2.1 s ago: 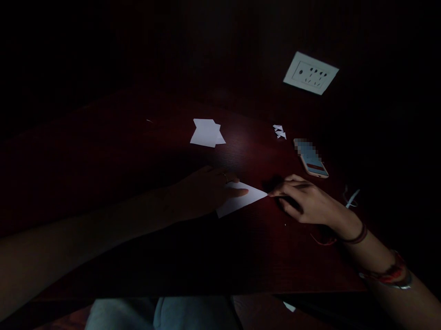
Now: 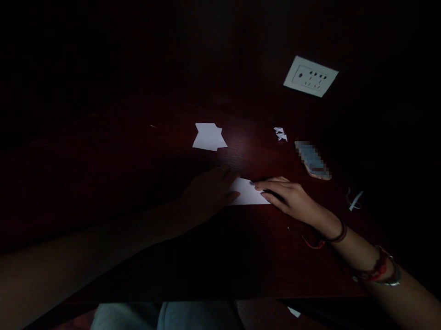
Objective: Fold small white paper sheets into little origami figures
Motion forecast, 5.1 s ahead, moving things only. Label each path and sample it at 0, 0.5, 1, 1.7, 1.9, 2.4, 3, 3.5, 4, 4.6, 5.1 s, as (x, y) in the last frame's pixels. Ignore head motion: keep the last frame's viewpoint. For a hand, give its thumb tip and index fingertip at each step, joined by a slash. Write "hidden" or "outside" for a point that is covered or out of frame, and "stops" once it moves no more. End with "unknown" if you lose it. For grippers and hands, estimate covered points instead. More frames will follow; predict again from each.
folded white paper triangle: (245, 192) (253, 195) stops
left hand: (237, 192)/(237, 180) (240, 202)/(247, 198) (240, 200)/(250, 194) (243, 200)/(250, 196) (246, 195)/(252, 185) (245, 197)/(250, 185) (242, 205)/(250, 196) (242, 207)/(253, 200) (245, 209)/(248, 199) (243, 208)/(245, 208) (242, 199)/(252, 195)
right hand: (265, 197)/(254, 188) (266, 196)/(254, 183) (264, 197)/(254, 178) (264, 197)/(254, 184) (264, 197)/(254, 184) (264, 197)/(255, 178) (264, 198)/(255, 182) (264, 198)/(253, 178) (265, 198)/(252, 180) stops

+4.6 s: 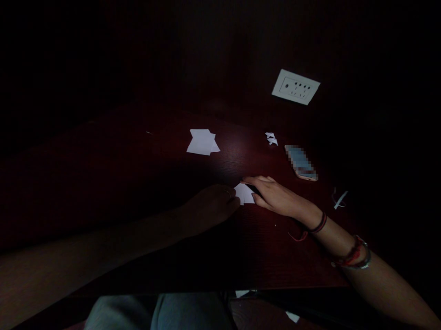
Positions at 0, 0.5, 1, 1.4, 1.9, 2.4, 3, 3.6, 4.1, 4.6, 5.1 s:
left hand: (234, 205)/(236, 207) (233, 198)/(242, 194) (236, 204)/(242, 201) (235, 206)/(241, 204) (238, 209)/(243, 207) (236, 210)/(243, 209) (235, 212)/(241, 211) (237, 209)/(240, 208) (235, 209)/(240, 209) (231, 188)/(245, 184) (230, 190)/(243, 189)
right hand: (255, 197)/(242, 182) (255, 197)/(243, 184) (254, 197)/(243, 184) (255, 198)/(246, 182) (254, 198)/(243, 182) (255, 197)/(243, 180) (256, 197)/(244, 172) stops

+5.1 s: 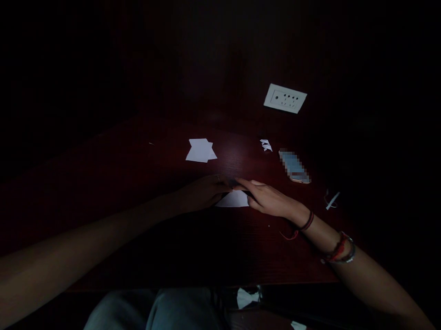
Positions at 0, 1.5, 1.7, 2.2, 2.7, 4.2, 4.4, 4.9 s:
folded white paper triangle: (236, 199) (233, 200) (234, 196) (236, 207) (234, 212) (231, 206) (232, 207) (239, 209)
left hand: (224, 193)/(236, 192) (212, 203)/(215, 209) (223, 195)/(224, 195) (222, 195)/(221, 194) (223, 198)/(223, 196) (227, 190)/(229, 193) (228, 192)/(231, 193) (223, 194)/(225, 199)
right hand: (253, 198)/(236, 178) (250, 198)/(236, 178) (247, 199)/(240, 169) (242, 199)/(235, 178) (240, 200)/(233, 184) (246, 197)/(242, 177) (244, 197)/(239, 176) (252, 201)/(244, 178)

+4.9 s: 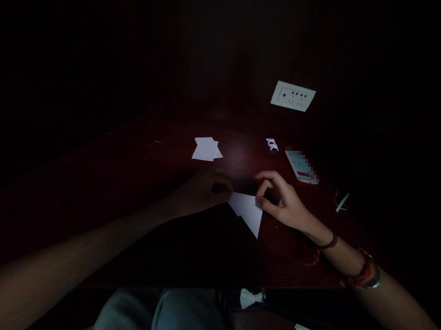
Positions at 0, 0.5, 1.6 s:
folded white paper triangle: (248, 210) (250, 186) (248, 207)
left hand: (232, 194)/(234, 199) (219, 169)/(220, 174) (231, 198)/(239, 196)
right hand: (261, 201)/(254, 178) (269, 195)/(258, 185) (248, 201)/(241, 183)

